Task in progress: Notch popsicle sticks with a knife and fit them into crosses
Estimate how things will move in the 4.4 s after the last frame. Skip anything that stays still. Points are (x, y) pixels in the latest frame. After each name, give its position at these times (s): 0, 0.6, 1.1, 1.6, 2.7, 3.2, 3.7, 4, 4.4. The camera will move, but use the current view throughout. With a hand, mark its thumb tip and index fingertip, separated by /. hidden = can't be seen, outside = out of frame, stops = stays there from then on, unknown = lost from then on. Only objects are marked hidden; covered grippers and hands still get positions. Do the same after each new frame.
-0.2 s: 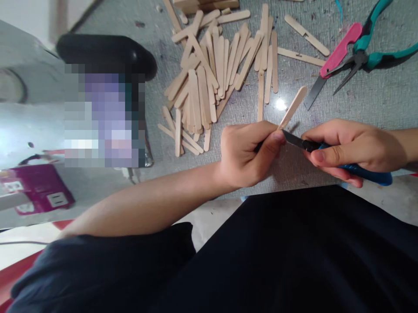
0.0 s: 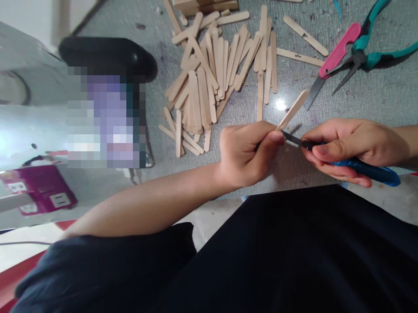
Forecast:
blue and black utility knife: (343, 162) (339, 161) (329, 147) (330, 146) (329, 150) (327, 147) (327, 144) stops
left hand: (285, 132)/(275, 155) (283, 131)/(274, 150) (286, 129)/(268, 152) (289, 128)/(281, 145) (294, 137)/(263, 154) (297, 135)/(264, 150) (283, 128)/(261, 150) stops
right hand: (304, 155)/(328, 164) (289, 166)/(322, 163) (299, 158)/(328, 158) (293, 170)/(328, 158) (292, 168)/(320, 163) (299, 163)/(321, 156) (305, 150)/(311, 148) (306, 153)/(321, 153) (301, 161)/(318, 159)

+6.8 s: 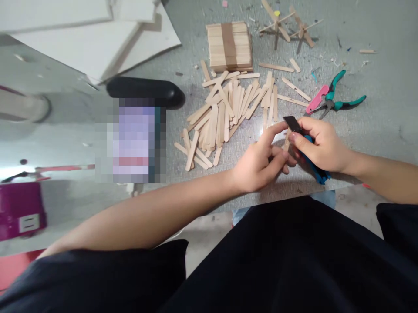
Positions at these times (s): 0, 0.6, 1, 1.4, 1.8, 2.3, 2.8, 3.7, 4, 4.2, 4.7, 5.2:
notched wooden popsicle stick: (287, 145) (282, 146) (285, 144) (284, 139) (291, 151) (292, 155) (291, 153) (287, 146) (288, 143) (286, 143) (285, 151) (286, 152)
blue and black utility knife: (310, 152) (310, 143) (311, 150) (316, 141) (310, 132) (309, 138) (313, 126) (328, 152) (325, 148) stops
left hand: (288, 158)/(286, 127) (286, 140)/(283, 131) (280, 139)/(275, 127) (281, 136)/(271, 132) (287, 147)/(278, 130) (289, 150)/(288, 133) (289, 146)/(278, 137) (276, 146)/(283, 147) (280, 152)/(283, 155) (280, 149)/(277, 158) (277, 156)/(265, 164) (274, 154)/(266, 167)
right hand: (285, 136)/(294, 143) (292, 134)/(303, 143) (294, 147)/(302, 151) (300, 141)/(307, 147) (288, 136)/(292, 141) (285, 146)/(296, 143) (285, 115)/(298, 123) (308, 148)/(307, 152) (306, 144)/(305, 151) (302, 144)/(301, 151) (301, 152)/(304, 163) (304, 148)/(309, 159)

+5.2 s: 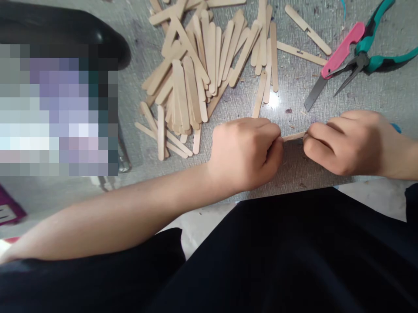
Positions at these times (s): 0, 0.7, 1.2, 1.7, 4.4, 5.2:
notched wooden popsicle stick: (291, 137) (294, 141) (295, 141) (295, 140) hidden (308, 107)
blue and black utility knife: (344, 135) (344, 137) (347, 137) (351, 138) (363, 138) (360, 126)
left hand: (275, 140)/(263, 156) (280, 146)/(274, 157) (278, 146)/(268, 163) (281, 147)/(267, 162) unknown
right hand: (315, 134)/(320, 148) (314, 139)/(319, 152) (311, 142)/(317, 152) (315, 140)/(320, 152) (325, 147)/(335, 147) (350, 112)/(335, 127)

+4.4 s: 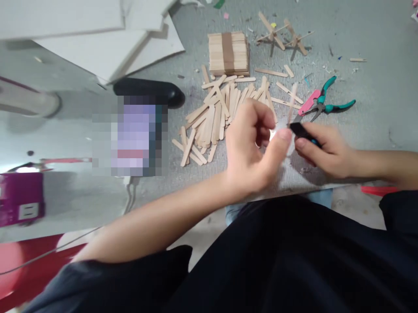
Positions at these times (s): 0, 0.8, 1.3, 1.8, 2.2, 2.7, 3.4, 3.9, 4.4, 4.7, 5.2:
notched wooden popsicle stick: (291, 104) (289, 131) (286, 132) (284, 127) (278, 117) (283, 135) (285, 135) stops
blue and black utility knife: (315, 143) (327, 138) (318, 141) (313, 133) (312, 139) (318, 150) (314, 147) (314, 144) (314, 144) (316, 147) (322, 150)
left hand: (293, 130)/(273, 134) (279, 130)/(278, 140) (277, 125)/(278, 135) (274, 118)/(277, 131) (266, 110)/(271, 120) (276, 133)/(277, 135) (277, 135)/(276, 138) (281, 140)/(275, 143) stops
right hand: (291, 146)/(304, 152) (317, 134)/(311, 145) (310, 139)/(306, 146) (303, 132)/(307, 142) (295, 141)/(299, 145) (296, 142)/(298, 147) (300, 145)/(298, 144) (295, 141)/(300, 148) (292, 143)/(298, 147) (307, 147)/(301, 147) (307, 146)/(303, 150)

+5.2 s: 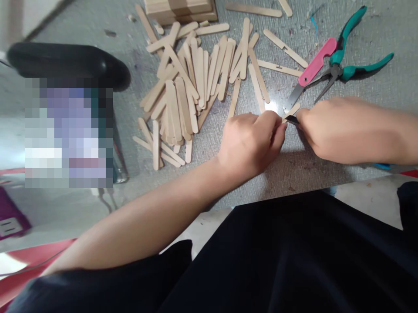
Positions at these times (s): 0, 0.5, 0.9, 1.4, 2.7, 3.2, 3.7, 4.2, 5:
notched wooden popsicle stick: (289, 115) (289, 112) (276, 94) (279, 71) (241, 41) (276, 78) stops
blue and black utility knife: (336, 143) (345, 138) (350, 138) (321, 130) stops
teal-handled needle-nose pliers: (338, 70) (338, 70) (338, 70) (345, 73) (307, 79) (291, 140) (298, 137) (305, 133) (369, 28)
left hand: (280, 126)/(274, 133) (280, 127)/(278, 130) (269, 109)/(268, 110) (277, 89)/(260, 98) (223, 75)/(228, 73) (246, 100)/(253, 95) (250, 101)/(265, 91) (256, 104)/(267, 98) (261, 122)/(266, 131)
right hand: (314, 132)/(309, 135) (298, 127)/(299, 132) (302, 125)/(314, 134) (329, 74)/(321, 76) (295, 90)/(291, 89) (297, 129)/(285, 155) (301, 127)/(291, 150) (304, 118)/(294, 149) (340, 51)/(349, 29)

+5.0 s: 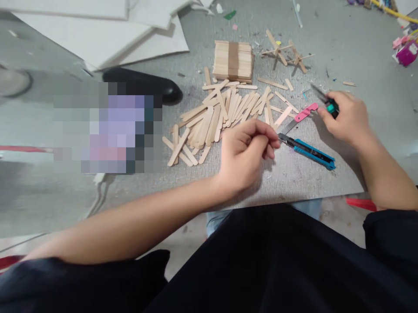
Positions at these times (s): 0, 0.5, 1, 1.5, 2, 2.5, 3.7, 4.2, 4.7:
notched wooden popsicle stick: (282, 117) (333, 147) outside (269, 140) (267, 144) (264, 143) (266, 151) (267, 156) (265, 162)
blue and black utility knife: (309, 151) (309, 151) (309, 151) (306, 149) (302, 142) (291, 150) (289, 142) (290, 149) (292, 153)
teal-handled needle-nose pliers: (330, 103) (313, 108) (325, 101) (324, 105) stops
right hand: (316, 111)/(320, 102) (307, 115)/(309, 107) (314, 110)/(319, 100) (298, 153)/(305, 146) (295, 149)/(291, 143) (293, 160)/(298, 163) (300, 141)/(300, 155) (309, 146)/(298, 156) (295, 166)/(305, 159)

